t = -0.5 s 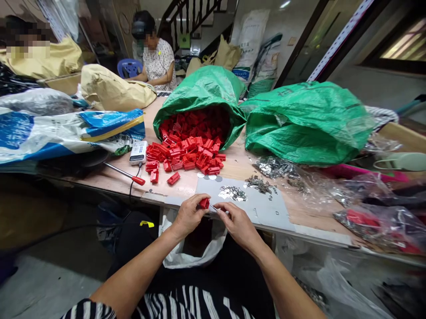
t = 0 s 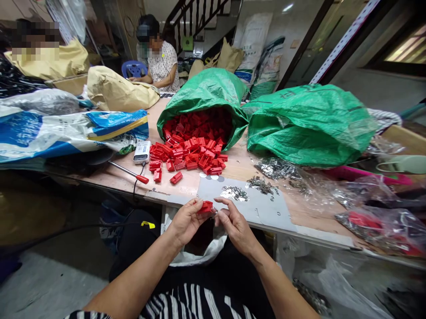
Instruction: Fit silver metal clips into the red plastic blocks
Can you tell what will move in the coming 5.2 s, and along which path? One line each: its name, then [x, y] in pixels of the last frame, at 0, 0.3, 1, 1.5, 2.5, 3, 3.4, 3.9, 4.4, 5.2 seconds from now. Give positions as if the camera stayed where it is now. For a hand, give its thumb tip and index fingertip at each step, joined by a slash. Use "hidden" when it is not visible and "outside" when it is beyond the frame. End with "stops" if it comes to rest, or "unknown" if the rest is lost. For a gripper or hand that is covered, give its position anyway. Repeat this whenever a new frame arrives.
red plastic block: [206, 207] [206, 212] [205, 223] hidden hidden hidden hidden hidden hidden hidden
small thin screwdriver: [218, 213] [219, 215] [221, 222] [223, 228] [237, 227] [236, 228] [235, 227] stops
left hand: [205, 200]/[204, 202] [203, 204]/[206, 205] [201, 213]/[207, 215] [197, 232]/[193, 223] [118, 307]/[103, 318] unknown
right hand: [218, 211]/[213, 202] [216, 215]/[208, 205] [212, 221]/[207, 222] [215, 228]/[211, 222] [235, 226]/[230, 226] [233, 227]/[229, 226] [231, 228]/[228, 228] [229, 228]/[226, 228] stops

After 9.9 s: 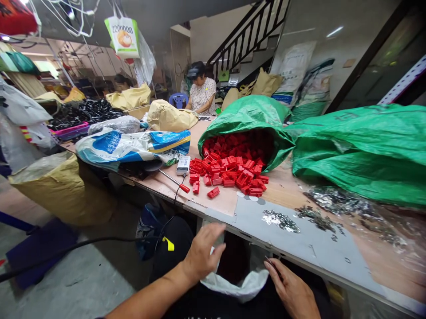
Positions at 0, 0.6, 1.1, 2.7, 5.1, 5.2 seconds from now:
red plastic block: [213, 192] hidden hidden [235, 203] hidden outside
small thin screwdriver: [271, 263] [273, 267] [274, 270] [341, 241] [351, 244] [355, 245]
left hand: [219, 247]/[223, 228] [220, 184]/[204, 173] [235, 197]/[224, 184] [236, 203]/[236, 195] unknown
right hand: [268, 266]/[265, 260] [271, 269]/[267, 262] [271, 268]/[266, 263] [336, 246]/[338, 244] [354, 249]/[348, 243] [354, 248]/[348, 242]

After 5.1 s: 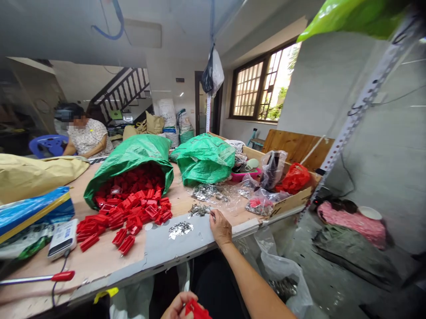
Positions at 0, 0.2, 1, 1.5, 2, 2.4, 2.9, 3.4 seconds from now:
red plastic block: hidden [195, 307] [134, 255] [129, 260] [123, 260] [120, 263] [136, 281] [142, 283]
small thin screwdriver: [211, 213] [212, 212] [160, 239] [145, 249] [136, 250] [141, 249] [152, 263] [160, 264]
right hand: [212, 215]/[210, 213] [212, 215]/[210, 212] [154, 242]/[157, 242] [140, 248]/[142, 252] [132, 251]/[131, 254] [135, 249]/[141, 250] [138, 272]/[151, 266] [149, 279]/[156, 270]

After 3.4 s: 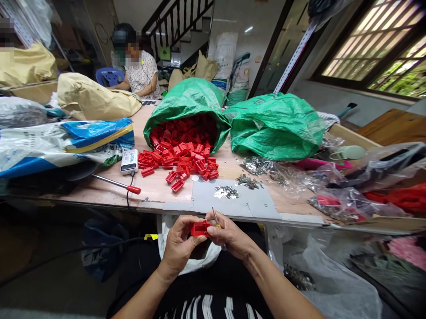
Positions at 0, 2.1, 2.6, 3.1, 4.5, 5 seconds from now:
red plastic block: [200, 229] [197, 202] [196, 199] [195, 195] [202, 200] [199, 200]
small thin screwdriver: [216, 221] hidden hidden [223, 195] [218, 203] [216, 205]
left hand: [205, 236]/[200, 222] [206, 213]/[201, 198] unknown

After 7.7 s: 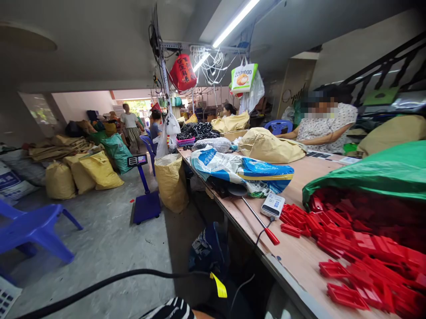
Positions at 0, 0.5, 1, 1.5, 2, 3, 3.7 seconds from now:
red plastic block: [346, 296] [346, 296] [346, 296] [346, 296] [346, 296] [351, 310] outside

